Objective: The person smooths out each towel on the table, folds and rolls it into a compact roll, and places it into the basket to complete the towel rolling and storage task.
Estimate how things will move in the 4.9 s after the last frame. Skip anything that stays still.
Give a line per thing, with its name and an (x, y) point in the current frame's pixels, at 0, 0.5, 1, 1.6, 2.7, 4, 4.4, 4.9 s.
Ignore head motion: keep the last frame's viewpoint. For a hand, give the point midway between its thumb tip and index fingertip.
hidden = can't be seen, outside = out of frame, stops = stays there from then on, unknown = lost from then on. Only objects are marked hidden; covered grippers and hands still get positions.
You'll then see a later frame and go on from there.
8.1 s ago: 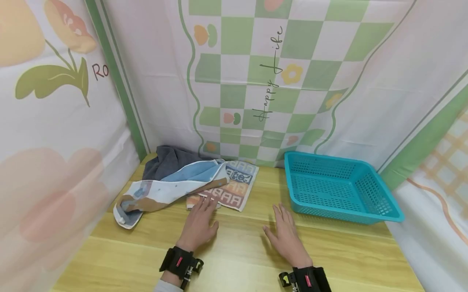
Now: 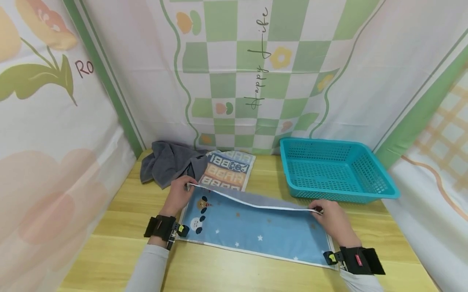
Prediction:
blue and white cartoon towel: (254, 225) (256, 230) (256, 234) (256, 233) (257, 236) (263, 231) stops
left hand: (203, 186) (194, 201) (193, 220) (190, 236) (211, 228) (217, 224) stops
right hand: (320, 213) (331, 222) (331, 243) (328, 263) (313, 247) (319, 243) (319, 240) (343, 233)

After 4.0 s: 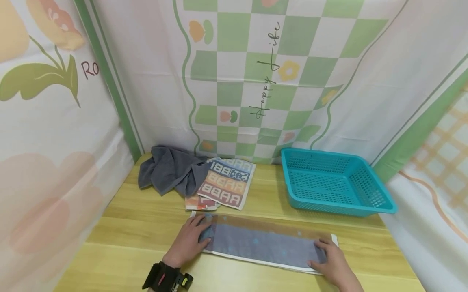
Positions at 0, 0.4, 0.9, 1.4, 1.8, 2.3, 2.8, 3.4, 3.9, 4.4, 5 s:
blue and white cartoon towel: (265, 242) (264, 241) (267, 244) (268, 244) (267, 245) (261, 242) (251, 240) (242, 242) (233, 238) stops
left hand: (218, 233) (216, 234) (218, 237) (218, 237) (221, 236) (224, 235) (239, 219) (252, 225) (237, 218) (212, 214) (203, 225)
right hand: (320, 255) (319, 251) (343, 245) (343, 250) (336, 235) (308, 216) (279, 207) (245, 222) (239, 227) (254, 233) (259, 241)

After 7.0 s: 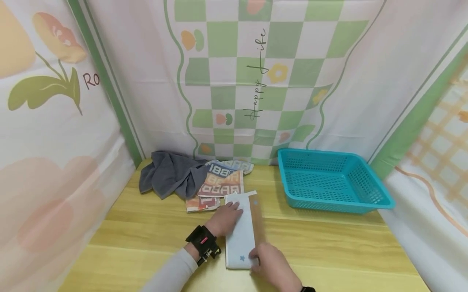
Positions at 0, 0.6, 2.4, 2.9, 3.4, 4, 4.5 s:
left hand: (246, 217) (253, 260) (252, 242) (247, 250) (247, 249) (251, 242) (248, 253)
right hand: (259, 265) (256, 258) (261, 254) (259, 246) (258, 250) (262, 250) (255, 255)

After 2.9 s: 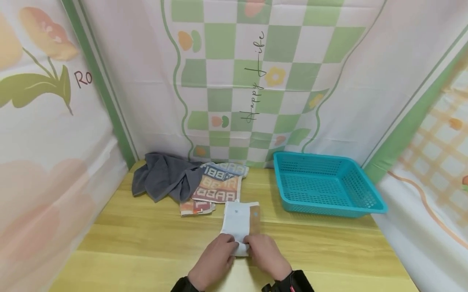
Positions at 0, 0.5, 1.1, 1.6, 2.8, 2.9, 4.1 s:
blue and white cartoon towel: (241, 227) (243, 232) (244, 230) (241, 239) (240, 237) (240, 236) (235, 237)
left hand: (242, 254) (242, 253) (246, 246) (244, 257) (249, 245) stops
right hand: (255, 250) (253, 254) (258, 254) (251, 259) (252, 244) (253, 242) (249, 242)

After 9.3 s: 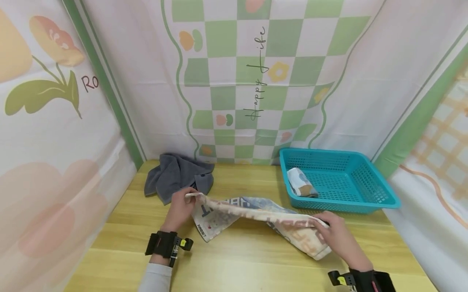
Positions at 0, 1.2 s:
striped towel with RABBIT lettering: (260, 217) (255, 248)
left hand: (207, 196) (184, 247)
right hand: (318, 221) (321, 255)

